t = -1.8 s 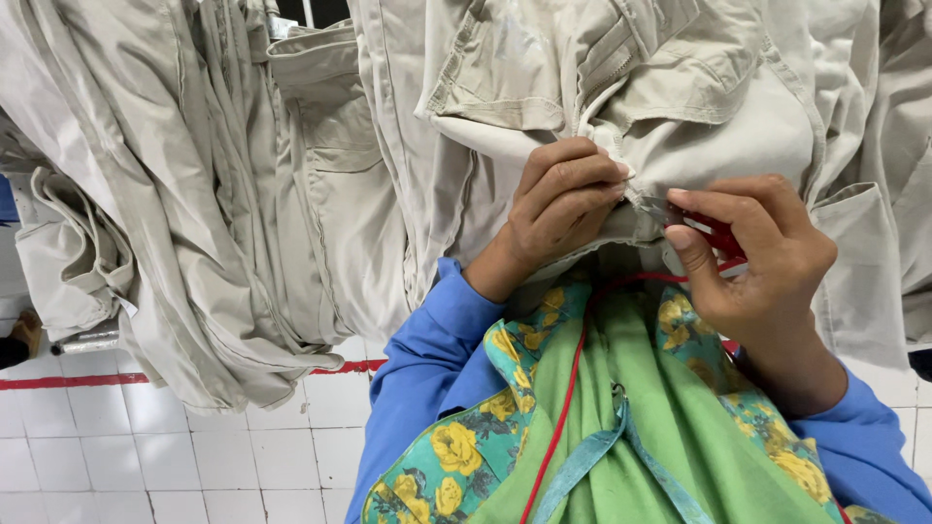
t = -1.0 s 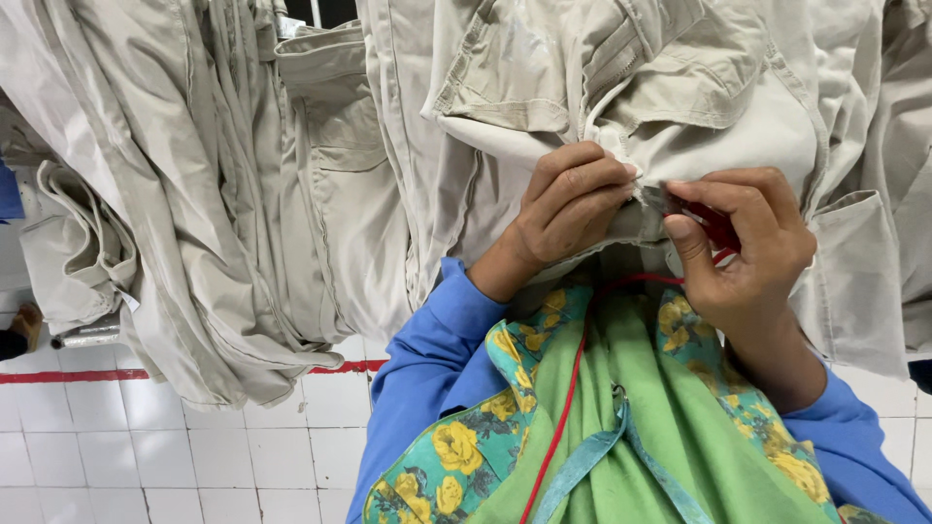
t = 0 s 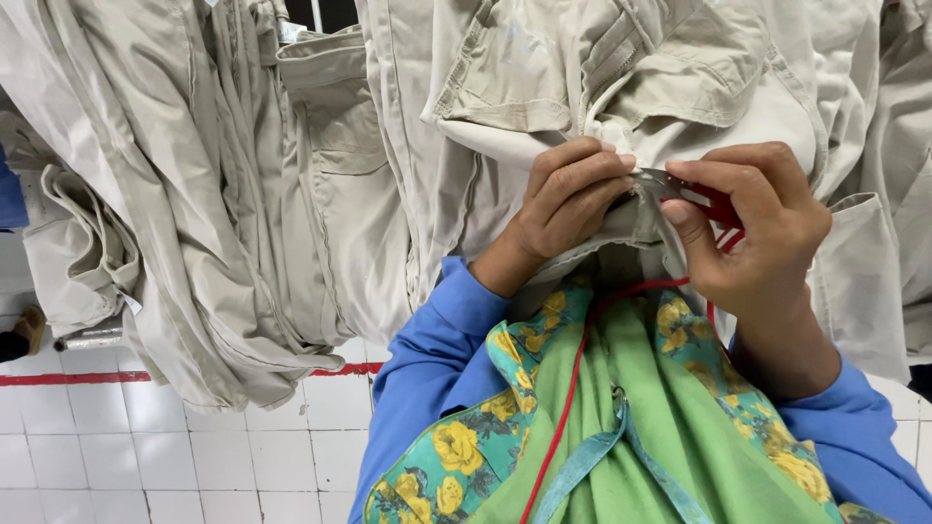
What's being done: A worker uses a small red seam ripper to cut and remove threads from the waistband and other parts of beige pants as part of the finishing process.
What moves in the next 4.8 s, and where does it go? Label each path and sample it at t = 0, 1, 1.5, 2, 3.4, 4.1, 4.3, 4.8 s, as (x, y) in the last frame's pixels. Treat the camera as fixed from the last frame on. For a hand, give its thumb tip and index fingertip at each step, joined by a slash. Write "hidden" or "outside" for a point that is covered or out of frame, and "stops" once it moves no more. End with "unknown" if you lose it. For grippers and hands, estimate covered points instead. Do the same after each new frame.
red thread snips: (692, 195) (640, 222) (687, 218) (672, 199) (675, 107) (708, 88) (699, 101) (687, 72)
beige pants: (626, 121) (621, 129) (625, 127) (620, 120) (605, 153) (594, 147) (598, 146) (593, 133)
left hand: (626, 193)/(630, 181) (561, 185)/(574, 187) (597, 181)/(601, 190) (600, 187)/(605, 196) (602, 106)/(611, 76) (612, 115)/(603, 87) (622, 105)/(599, 73) (587, 56)/(605, 33)
right hand: (669, 201)/(683, 172) (626, 245)/(619, 200) (661, 231)/(672, 191) (657, 204)/(665, 177) (643, 119)/(666, 86) (666, 113)/(690, 57) (635, 109)/(668, 85) (664, 77)/(677, 23)

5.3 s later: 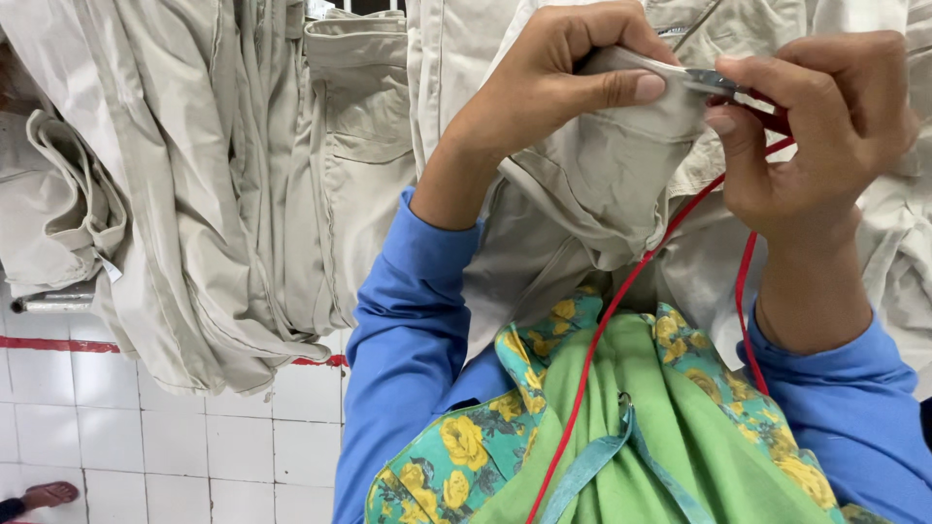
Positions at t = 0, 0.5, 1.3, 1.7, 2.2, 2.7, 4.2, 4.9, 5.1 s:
red thread snips: (746, 100) (727, 154) (713, 152) (706, 162) (703, 163) (588, 247) (611, 254) (767, 197) (765, 213)
beige pants: (641, 163) (641, 166) (642, 168) (639, 164) (643, 168) (658, 138) (680, 146) (720, 125) (719, 128)
left hand: (664, 93)/(668, 81) (608, 84)/(596, 99) (605, 101)/(601, 116) (603, 102)/(599, 116) (608, 104)/(601, 119) (495, 148)/(456, 147) unknown
right hand: (727, 101)/(733, 70) (711, 172)/(725, 131) (684, 167)/(707, 133) (695, 176)/(708, 149) (698, 168)/(705, 149) (561, 261)/(559, 229) (606, 258)/(583, 239) (750, 152)/(749, 162) (748, 191)/(738, 203)

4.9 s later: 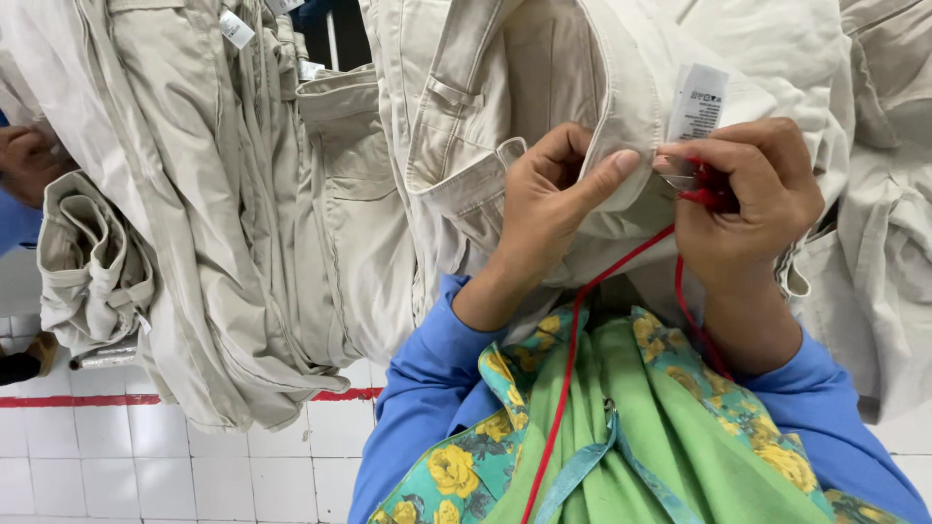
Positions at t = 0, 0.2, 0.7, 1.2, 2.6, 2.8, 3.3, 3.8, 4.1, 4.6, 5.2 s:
red thread snips: (700, 183) (699, 199) (699, 201) (691, 197) (872, 204) (765, 215) (810, 221) (794, 230) (802, 230) (818, 231) (772, 274)
beige pants: (633, 124) (632, 127) (626, 131) (624, 133) (661, 161) (662, 161) (682, 127) (692, 125) (686, 121) (687, 134) (692, 140)
left hand: (629, 166)/(602, 186) (630, 166)/(592, 190) (613, 165)/(581, 181) (620, 174)/(586, 195) (519, 137)/(510, 130) (522, 133)/(499, 130) (725, 233)/(745, 223) (726, 221)/(752, 218) (727, 222)/(754, 218) (684, 217)/(722, 234) (726, 231)/(726, 248)
right hand: (678, 144)/(677, 153) (678, 180)/(675, 193) (682, 211)/(695, 173) (671, 207)/(685, 180) (827, 176)/(836, 175) (723, 221)/(733, 189) (757, 228)/(762, 218) (764, 238)/(773, 207) (776, 221)/(775, 215) (822, 254)/(814, 217) (713, 246)/(741, 235)

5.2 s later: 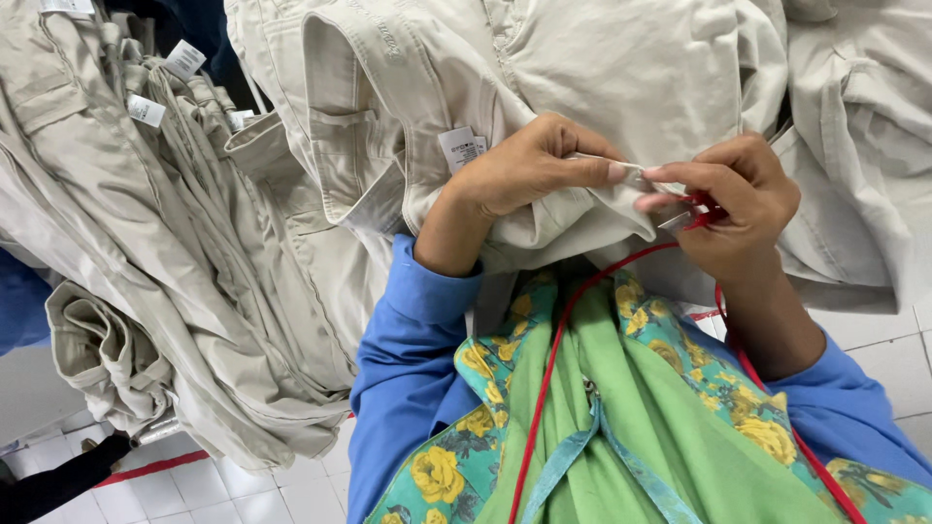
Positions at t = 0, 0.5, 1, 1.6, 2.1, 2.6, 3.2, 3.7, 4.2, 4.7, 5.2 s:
red thread snips: (700, 208) (714, 175) (700, 184) (547, 158) (429, 138) outside (668, 4) (560, 137) (536, 137) (607, 119) (727, 155)
beige pants: (575, 95) (564, 95) (566, 97) (636, 107) (463, 189) (534, 118) (539, 141) (473, 159) (476, 163) (508, 142) (553, 131)
left hand: (626, 183)/(641, 196) (624, 178)/(643, 188) (624, 177)/(648, 184) (508, 166)/(511, 123) (333, 245)/(321, 211) (350, 208)/(342, 166) (464, 144)/(381, 46) (457, 145)/(443, 141) (439, 151)/(434, 131) (398, 140)/(366, 88) (439, 191)/(418, 184)
right hand: (636, 193)/(659, 176) (709, 220)/(691, 146) (668, 190)/(675, 169) (791, 70)/(802, 78) (459, 137)/(399, 130) outside/(671, 2) (580, 24)/(628, 42) (508, 145)/(520, 112) (529, 182)/(519, 121) (555, 125)/(579, 98) (691, 148)/(710, 166)

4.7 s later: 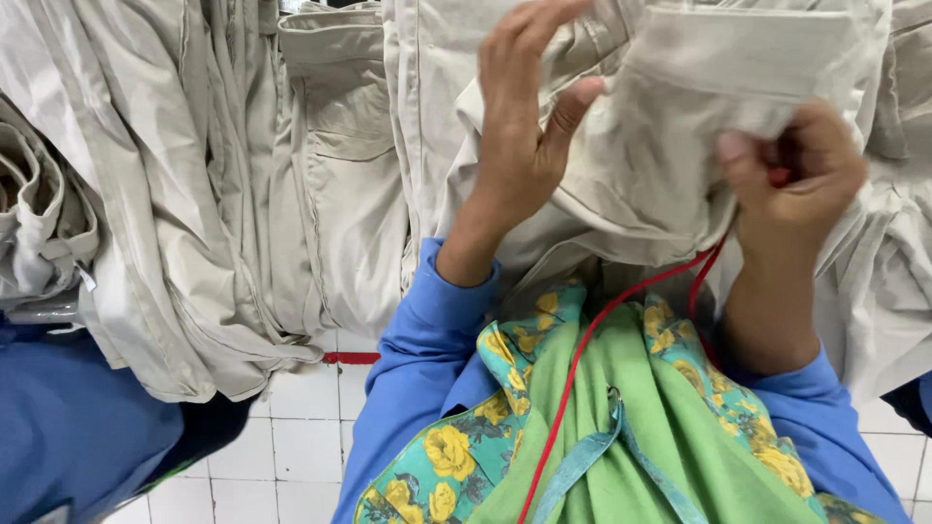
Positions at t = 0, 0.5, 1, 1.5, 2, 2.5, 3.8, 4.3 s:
red thread snips: (779, 164) (805, 238) (820, 214) (712, 175) (719, 192) (723, 167) outside (740, 125)
beige pants: (655, 146) (672, 152) (680, 146) (670, 131) (667, 130) (655, 151) (631, 126) (631, 140)
left hand: (599, 95)/(586, 23) (536, 164)/(525, 149) (647, 93)/(635, 62) (628, 121)/(631, 112) (644, 145)/(654, 134) (643, 145)/(655, 134) outside (450, 66)/outside
right hand: (724, 148)/(754, 133) (775, 220)/(783, 242) (797, 204)/(810, 206) (689, 150)/(693, 127) (693, 153)/(689, 166) (690, 179)/(717, 136) (758, 9)/outside (683, 152)/(754, 97)

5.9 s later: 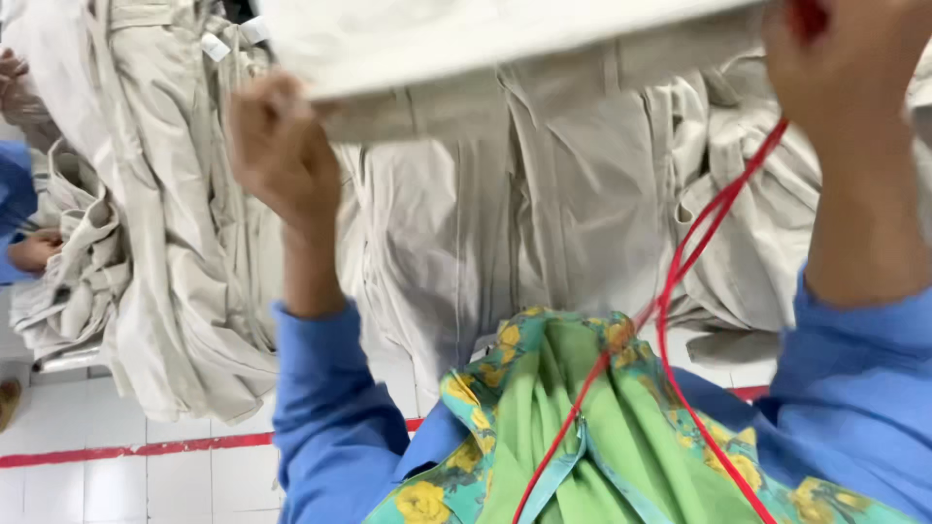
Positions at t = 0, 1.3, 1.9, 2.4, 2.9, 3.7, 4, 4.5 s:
red thread snips: (805, 17) (498, 221) (520, 225) (496, 220) (527, 218) (637, 225) (549, 229) (549, 219)
beige pants: (539, 51) (517, 163) (501, 162) (504, 164) (510, 169) (521, 186) stops
left hand: (323, 166)/(337, 156) (484, 236)/(474, 226) (477, 229)/(460, 214) (482, 230)/(467, 215) (479, 235)/(466, 219) (521, 238)/(511, 234) (521, 239)/(511, 230) (527, 244)/(520, 233)
right hand: (752, 83)/(708, 57) (476, 221)/(474, 205) (497, 224)/(504, 227) (483, 229)/(484, 212) (502, 210)/(503, 201) (608, 230)/(622, 207) (529, 222)/(523, 211) (532, 219)/(538, 228)

